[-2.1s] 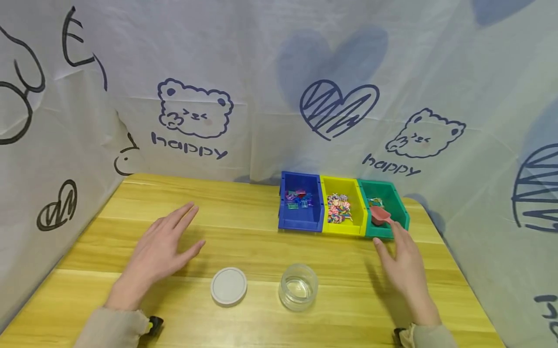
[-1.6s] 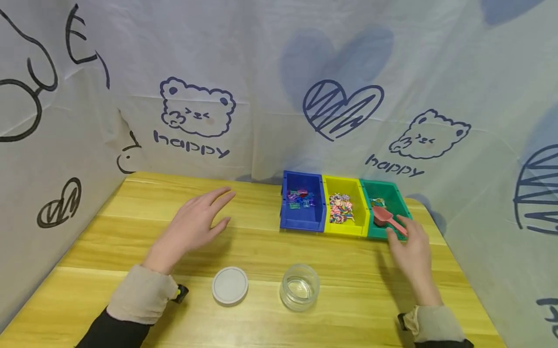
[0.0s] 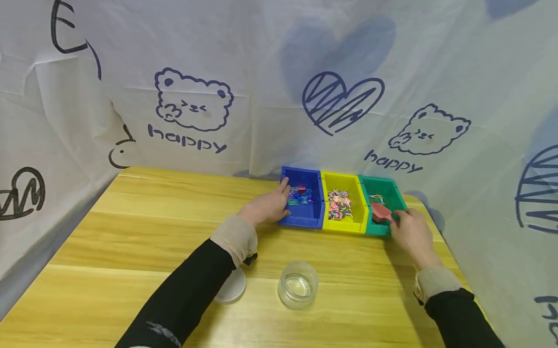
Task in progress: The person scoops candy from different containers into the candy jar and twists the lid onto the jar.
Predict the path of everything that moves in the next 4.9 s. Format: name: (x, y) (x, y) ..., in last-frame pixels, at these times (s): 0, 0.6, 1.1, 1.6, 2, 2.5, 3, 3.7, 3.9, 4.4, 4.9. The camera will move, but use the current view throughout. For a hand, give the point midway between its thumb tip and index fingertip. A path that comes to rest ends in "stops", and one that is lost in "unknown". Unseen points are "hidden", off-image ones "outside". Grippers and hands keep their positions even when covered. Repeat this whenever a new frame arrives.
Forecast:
pink plastic scoop: (385, 214) (384, 213) (384, 212) (384, 211) (384, 210) (388, 208) (391, 201) (388, 208) (386, 208) (384, 206) (383, 204)
right hand: (386, 215) (384, 217) (382, 217) (383, 213) (382, 213) (388, 211) (393, 198) (389, 203) stops

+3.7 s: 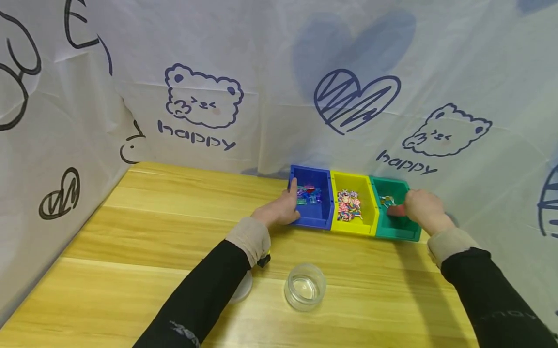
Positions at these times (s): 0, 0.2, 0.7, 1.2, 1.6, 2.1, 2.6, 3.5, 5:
pink plastic scoop: (399, 211) (397, 211) (396, 208) (394, 206) (394, 204) (393, 198) (388, 195) (389, 198) (398, 207)
right hand: (400, 206) (402, 207) (399, 207) (399, 207) (399, 205) (392, 195) (385, 192) (387, 197) (398, 203)

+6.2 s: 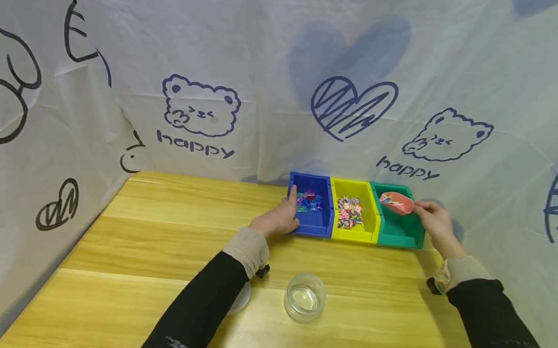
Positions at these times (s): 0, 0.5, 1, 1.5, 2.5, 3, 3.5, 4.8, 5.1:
pink plastic scoop: (400, 204) (402, 201) (399, 200) (389, 202) (358, 245) (346, 270) (333, 286) (330, 282) (325, 283)
bunch of small colorful lollipops: (391, 202) (394, 199) (391, 199) (380, 201) (349, 246) (337, 273) (324, 289) (308, 299) (308, 297)
left hand: (294, 200) (294, 200) (294, 194) (287, 194) (286, 251) (296, 280) (301, 287) stops
right hand: (404, 203) (406, 201) (404, 198) (395, 200) (367, 238) (355, 262) (343, 275) (335, 275) (330, 276)

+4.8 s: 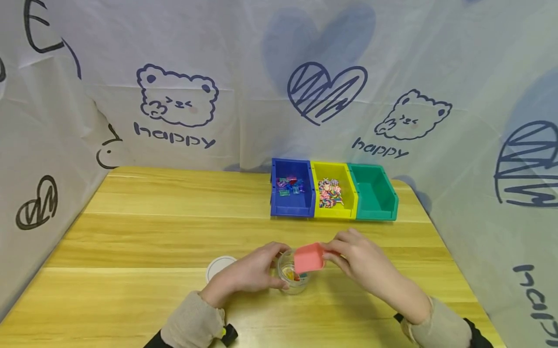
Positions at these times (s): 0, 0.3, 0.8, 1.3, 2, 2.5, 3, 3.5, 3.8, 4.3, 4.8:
pink plastic scoop: (313, 257) (309, 258) (310, 258) (319, 258) (320, 255) (328, 229) (334, 212) (345, 198) (348, 196) (348, 195) (344, 198)
left hand: (288, 263) (288, 264) (288, 264) (287, 263) (288, 264) (282, 230) (272, 186) (275, 179) stops
right hand: (317, 250) (313, 252) (315, 251) (325, 252) (329, 249) (338, 229) (341, 216) (351, 205) (355, 201) (354, 195) (347, 193)

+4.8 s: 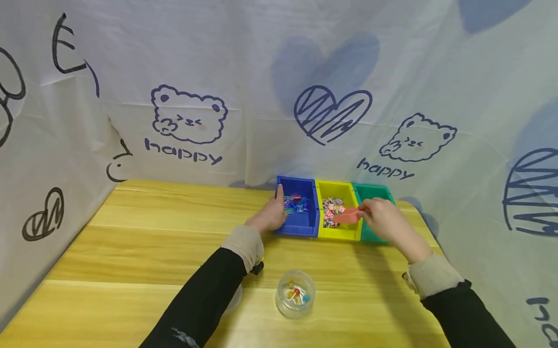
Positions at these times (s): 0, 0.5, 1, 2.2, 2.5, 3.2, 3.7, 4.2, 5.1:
pink plastic scoop: (349, 217) (347, 218) (344, 221) (338, 222) (339, 222) (339, 219) (336, 215) (334, 211) (331, 206)
right hand: (352, 211) (346, 210) (343, 212) (342, 215) (344, 217) (342, 218) (339, 214) (335, 212) (332, 207)

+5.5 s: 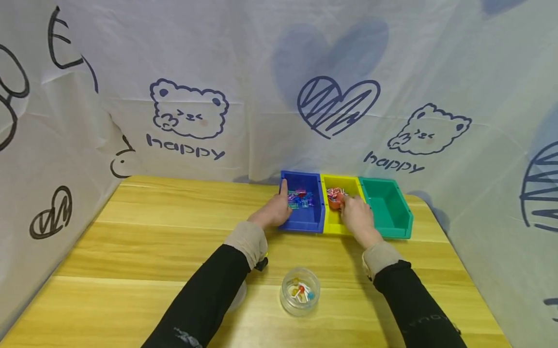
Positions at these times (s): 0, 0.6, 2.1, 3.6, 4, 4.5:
pink plastic scoop: (337, 202) (338, 201) (340, 194) (348, 194) (345, 193) (335, 194)
scoopful of striped swirl candies: (335, 193) (334, 194) (333, 193) (336, 191) (332, 189) (322, 190)
right hand: (337, 202) (338, 200) (340, 190) (355, 193) (353, 193) (346, 195)

